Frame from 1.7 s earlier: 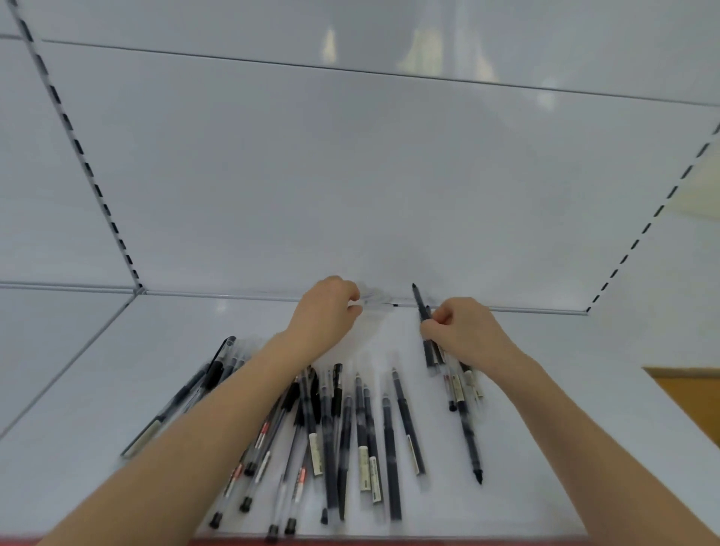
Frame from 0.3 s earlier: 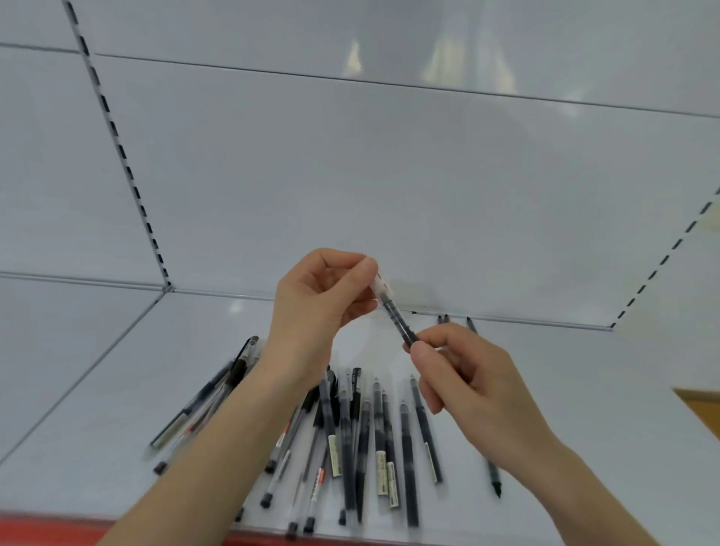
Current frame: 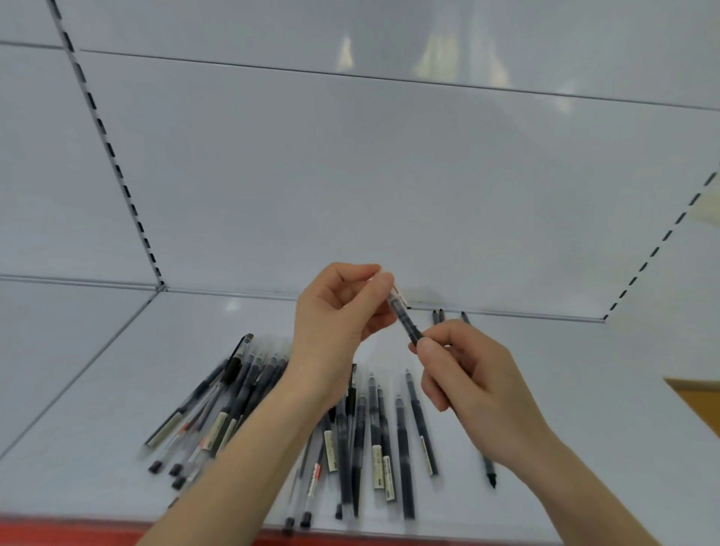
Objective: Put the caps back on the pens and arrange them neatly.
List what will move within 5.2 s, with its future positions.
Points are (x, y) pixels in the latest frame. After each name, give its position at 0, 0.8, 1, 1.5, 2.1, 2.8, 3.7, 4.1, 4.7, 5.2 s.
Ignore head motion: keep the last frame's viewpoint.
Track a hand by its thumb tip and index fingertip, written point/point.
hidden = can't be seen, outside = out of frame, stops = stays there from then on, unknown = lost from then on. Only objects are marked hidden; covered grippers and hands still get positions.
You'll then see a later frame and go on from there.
black rollerball pen: (413, 332) (396, 436) stops
black rollerball pen: hidden hidden hidden (464, 324) (441, 317) (412, 331) (373, 390) (365, 421) stops
translucent pen cap: (393, 295) (361, 369) (361, 369) hidden hidden hidden hidden hidden hidden hidden
translucent pen cap: hidden hidden hidden (371, 306) (367, 277) (370, 280) (370, 336) hidden hidden hidden
left hand: (388, 278)/(384, 276) (372, 339)/(364, 331) (364, 323)/(358, 317) (362, 306)/(362, 302) (366, 277)/(376, 254) (364, 269)/(359, 259) (375, 317)/(380, 316) (374, 342)/(372, 339) (375, 342)/(370, 338) (382, 313)/(380, 307)
right hand: (415, 339)/(414, 360) (431, 343)/(450, 352) (433, 341)/(443, 341) (460, 336)/(465, 345) (449, 331)/(429, 317) (417, 337)/(411, 349) (474, 365)/(489, 382) (465, 393)/(491, 399) (467, 400)/(485, 394) (486, 364)/(491, 371)

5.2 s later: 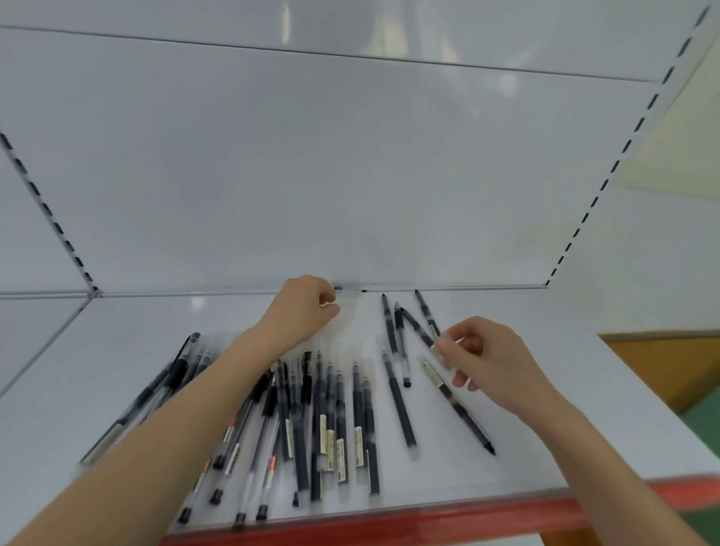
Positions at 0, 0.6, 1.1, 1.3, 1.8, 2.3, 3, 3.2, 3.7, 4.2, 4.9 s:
black rollerball pen: (389, 325) (389, 325) (389, 324) (387, 322) (375, 281) (328, 312) (318, 361) (294, 382) (299, 390) stops
black rollerball pen: (458, 406) (458, 406) (458, 406) (458, 406) (458, 406) (458, 406) (458, 406) (461, 410) (437, 326) (442, 328) (389, 315)
translucent pen cap: (443, 343) (469, 352) (463, 349) (458, 340) (451, 282) (396, 265) (371, 323) (328, 342) (335, 348) stops
translucent pen cap: hidden hidden hidden hidden hidden hidden hidden hidden hidden (346, 289) (317, 260)
left hand: (335, 298)/(334, 293) (402, 311)/(384, 309) (379, 316)/(369, 310) (382, 314)/(373, 308) (374, 280)/(377, 282) (336, 310)/(341, 311) (334, 347)/(339, 356) (310, 358)/(311, 355) (312, 307)/(314, 309) (338, 285)/(336, 289) (314, 254)/(328, 261)
right hand: (436, 337)/(441, 344) (464, 347)/(466, 353) (460, 348)/(463, 349) (455, 343)/(458, 340) (459, 280)/(458, 286) (394, 251)/(391, 258) (422, 329)/(434, 340) (434, 388)/(446, 385) (425, 328)/(425, 319) (435, 337)/(438, 349) (400, 328)/(375, 327)

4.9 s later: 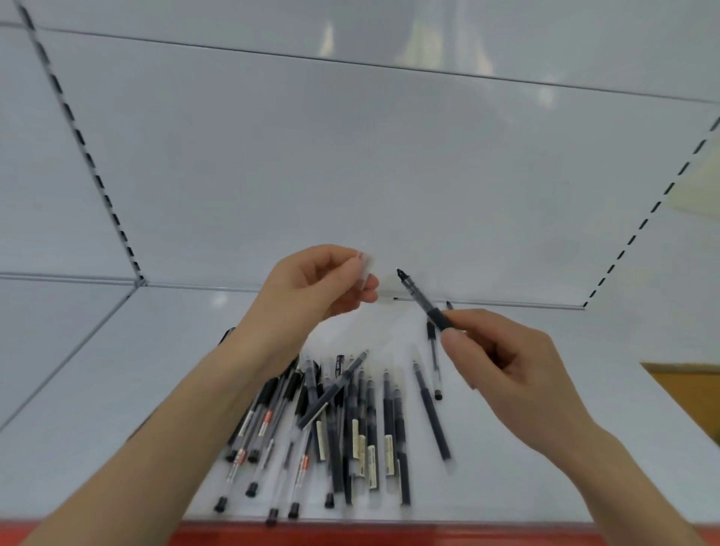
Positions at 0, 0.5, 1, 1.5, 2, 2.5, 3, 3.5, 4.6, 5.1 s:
black rollerball pen: (444, 326) (416, 342) (421, 342) (415, 337) (287, 412) hidden hidden hidden hidden hidden
clear gel pen with black grip: (434, 358) (434, 358) (434, 358) (434, 358) (431, 357) (482, 357) (480, 360) (475, 346) (426, 342) (420, 366)
translucent pen cap: (364, 266) (362, 260) (382, 286) (378, 289) (316, 358) hidden hidden hidden hidden hidden
clear pen cap with black clip: (384, 297) (384, 297) (384, 297) (384, 297) (384, 297) (384, 297) (390, 296) (385, 287) (385, 292) (370, 316)
left hand: (361, 260)/(374, 268) (357, 256)/(371, 261) (374, 269)/(389, 251) (368, 270)/(378, 259) (330, 322)/(329, 323) (371, 284)/(370, 295) (379, 292)/(380, 294) (394, 295)/(389, 282) (373, 271)/(390, 262) (362, 299)/(370, 288)
right hand: (450, 340)/(425, 337) (424, 360)/(393, 347) (428, 350)/(405, 369) (465, 325)/(461, 344) (430, 356)/(441, 362) (475, 354)/(478, 357) (475, 363)/(475, 363) (471, 344)/(470, 350) (418, 337)/(421, 353) (435, 327)/(433, 350)

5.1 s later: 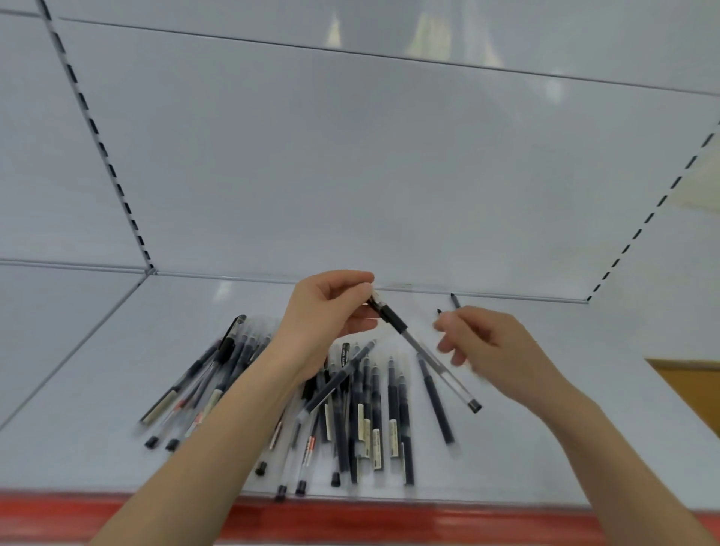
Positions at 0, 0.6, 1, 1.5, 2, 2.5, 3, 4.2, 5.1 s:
black rollerball pen: hidden (453, 339) (466, 352) (452, 325) (445, 334) (421, 344) (430, 337) (311, 376) (311, 376)
black rollerball pen: (457, 303) (457, 303) (457, 303) (457, 303) (457, 303) (457, 303) (457, 303) (465, 314) (455, 332)
translucent pen cap: hidden (361, 310) (365, 314) (392, 265) (372, 246) (386, 247) (399, 268) (322, 332) hidden
translucent pen cap: hidden hidden hidden hidden hidden hidden hidden (368, 280) (367, 244)
left hand: (369, 288)/(376, 277) (334, 296)/(335, 296) (359, 307)/(360, 303) (381, 268)/(395, 259) (369, 242)/(380, 243) (383, 244)/(402, 244) (390, 253)/(399, 241) (355, 283)/(366, 276) (361, 231)/(369, 221)
right hand: (440, 315)/(437, 338) (445, 327)/(448, 333) (457, 340)/(459, 343) (438, 308)/(434, 312) (435, 319)/(419, 323) (402, 321)/(398, 339) (418, 317)/(412, 335) (460, 319)/(456, 314) (432, 294)/(428, 302)

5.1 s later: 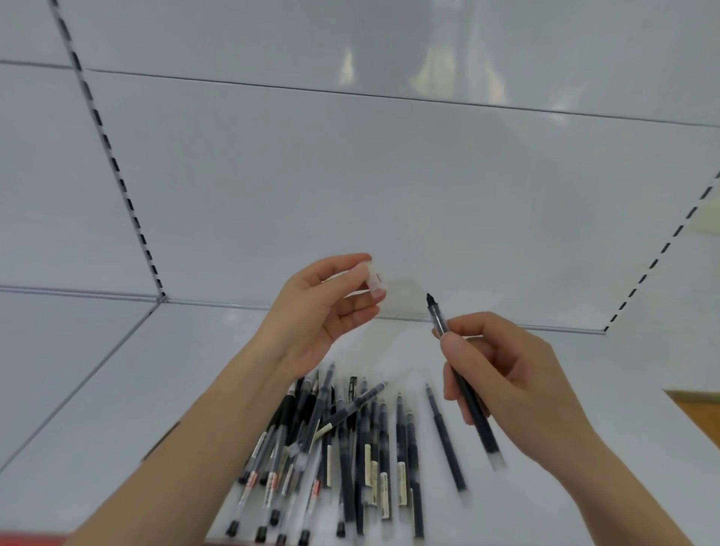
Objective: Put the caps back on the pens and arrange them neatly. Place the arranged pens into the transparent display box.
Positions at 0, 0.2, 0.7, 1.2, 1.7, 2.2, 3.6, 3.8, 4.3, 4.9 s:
black rollerball pen: (464, 381) (448, 388) (440, 385) (460, 403) (441, 424) (437, 417) outside hidden hidden hidden
translucent pen cap: (374, 280) (377, 285) (394, 298) (417, 337) (417, 392) (415, 387) outside outside hidden hidden
bunch of black pens: hidden hidden hidden hidden (299, 431) (308, 426) outside hidden hidden hidden
left hand: (368, 267)/(376, 257) (370, 270)/(377, 261) (383, 285)/(391, 278) (369, 343)/(363, 312) (337, 405)/(301, 395) (332, 401)/(308, 405) outside unknown
right hand: (440, 334)/(436, 344) (420, 341)/(420, 359) (413, 341)/(412, 363) (433, 367)/(435, 384) (412, 419)/(438, 429) (409, 402)/(428, 415) outside outside unknown

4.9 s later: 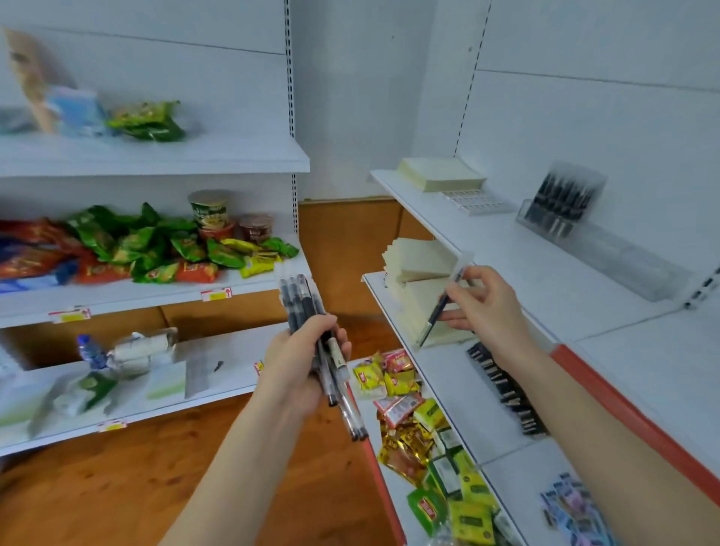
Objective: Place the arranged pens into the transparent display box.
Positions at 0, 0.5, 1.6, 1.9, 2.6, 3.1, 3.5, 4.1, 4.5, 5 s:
black rollerball pen: (443, 302) (486, 225) (581, 203) (552, 172) hidden hidden hidden hidden hidden hidden
translucent pen cap: (462, 265) (522, 207) (613, 194) hidden hidden hidden hidden hidden hidden hidden
bunch of black pens: (316, 343) (385, 218) (513, 180) (516, 183) (517, 191) (516, 189) (531, 196) (538, 205) stops
black rollerball pen: hidden hidden (527, 176) (533, 179) (592, 192) (583, 208) hidden hidden hidden hidden
capped gel pen with black grip: hidden hidden hidden hidden hidden hidden (535, 203) (668, 196) (663, 204) (634, 213)
left hand: (339, 317)/(338, 323) (403, 206)/(401, 205) (535, 168)/(536, 170) (541, 178)/(537, 175) (536, 177)/(537, 183) (536, 181)/(541, 180) (553, 187)/(560, 190) (558, 198)/(559, 199) stops
right hand: (447, 281)/(452, 273) (510, 216)/(513, 213) (599, 203)/(601, 202) (579, 168)/(572, 180) (627, 168)/(624, 169) (596, 191)/(606, 193) (566, 180)/(560, 182) (709, 174)/(711, 177) (700, 179)/(702, 186) (654, 200)/(656, 206)

